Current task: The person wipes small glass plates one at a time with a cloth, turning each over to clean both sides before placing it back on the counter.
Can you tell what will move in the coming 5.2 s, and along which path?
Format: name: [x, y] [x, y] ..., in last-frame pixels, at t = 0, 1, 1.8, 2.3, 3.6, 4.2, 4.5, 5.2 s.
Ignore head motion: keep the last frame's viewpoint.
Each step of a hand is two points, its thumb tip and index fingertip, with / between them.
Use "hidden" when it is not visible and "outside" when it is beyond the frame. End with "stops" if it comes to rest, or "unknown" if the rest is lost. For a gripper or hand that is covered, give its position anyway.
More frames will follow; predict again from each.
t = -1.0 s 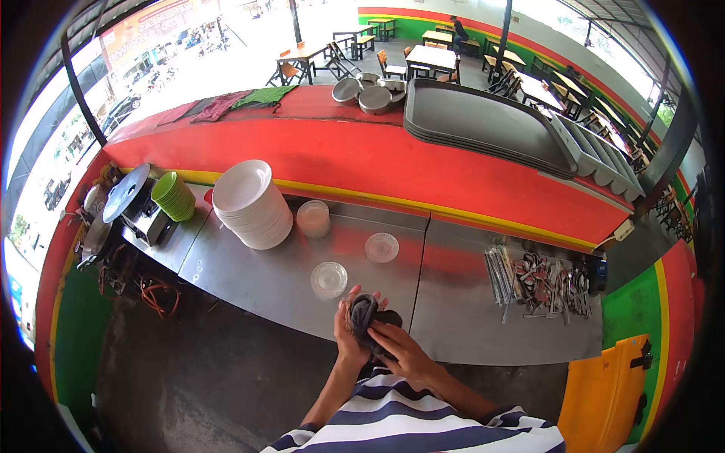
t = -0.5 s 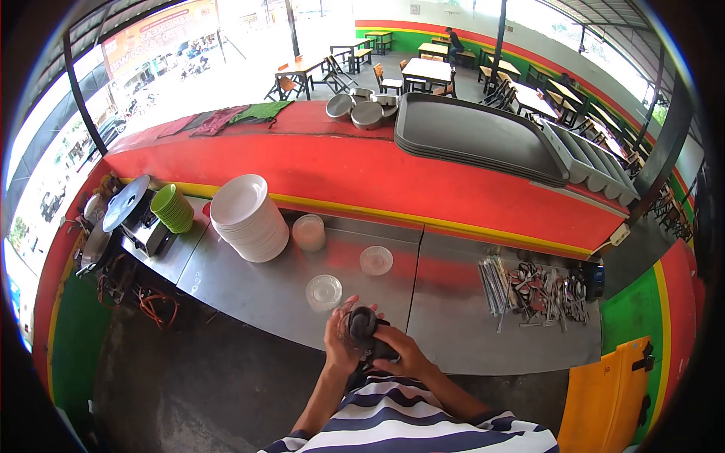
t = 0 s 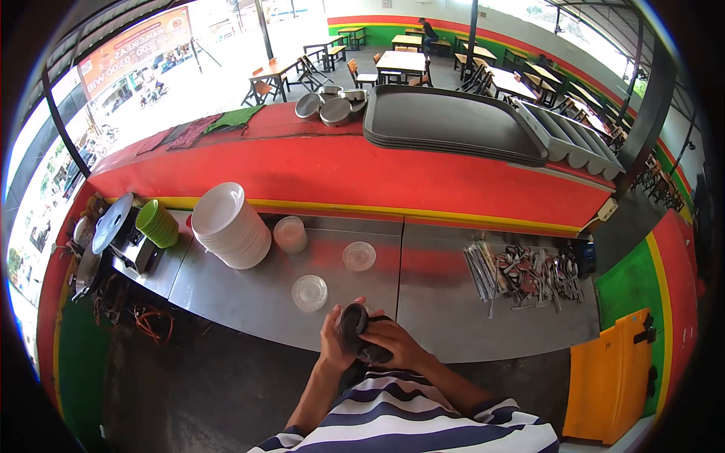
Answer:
dark grey and pink cloth: [360, 332] [357, 333] [369, 335] [358, 290] [355, 285] [340, 306] [345, 312] [303, 299]
small clear glass plate: [349, 325] [349, 323] [355, 297] [360, 256] stops
small clear glass plate: [309, 292] [309, 292] [309, 292] [309, 292] [309, 292] [312, 290] [306, 281] [282, 292]
left hand: [337, 307]/[365, 300] [332, 312]/[361, 300] [340, 279]/[349, 282] [353, 244]/[357, 236] [338, 246]/[338, 241] [322, 302]/[317, 269] [316, 289]/[303, 260] [261, 287]/[291, 266]
right hand: [368, 357]/[359, 332] [362, 354]/[361, 334] [375, 306]/[371, 310] [369, 266]/[368, 275] [355, 274]/[367, 272] [337, 304]/[351, 298] [351, 302]/[360, 298] [300, 298]/[308, 277]

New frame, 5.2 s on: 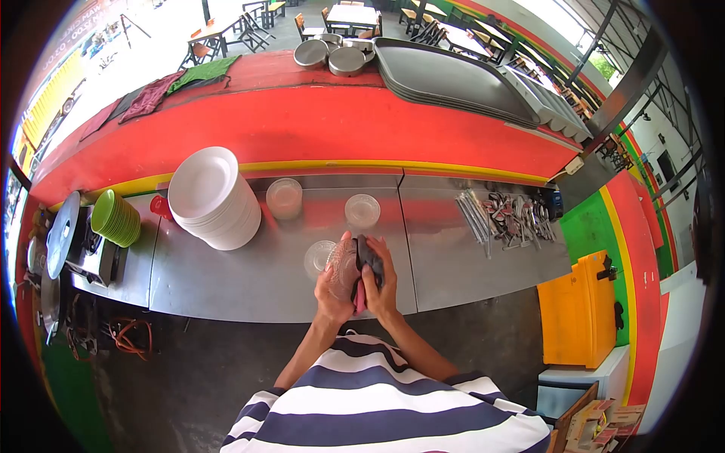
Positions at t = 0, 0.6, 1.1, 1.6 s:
dark grey and pink cloth: [367, 270] [405, 365] [418, 380] [419, 383]
small clear glass plate: [342, 267] [383, 360] [416, 366] [409, 363]
left hand: [328, 267]/[349, 234] [376, 352]/[392, 342] [394, 363]/[415, 360] [393, 358]/[410, 360]
right hand: [363, 269]/[370, 244] [404, 352]/[403, 335] [401, 396]/[416, 376] [440, 358]/[433, 353]

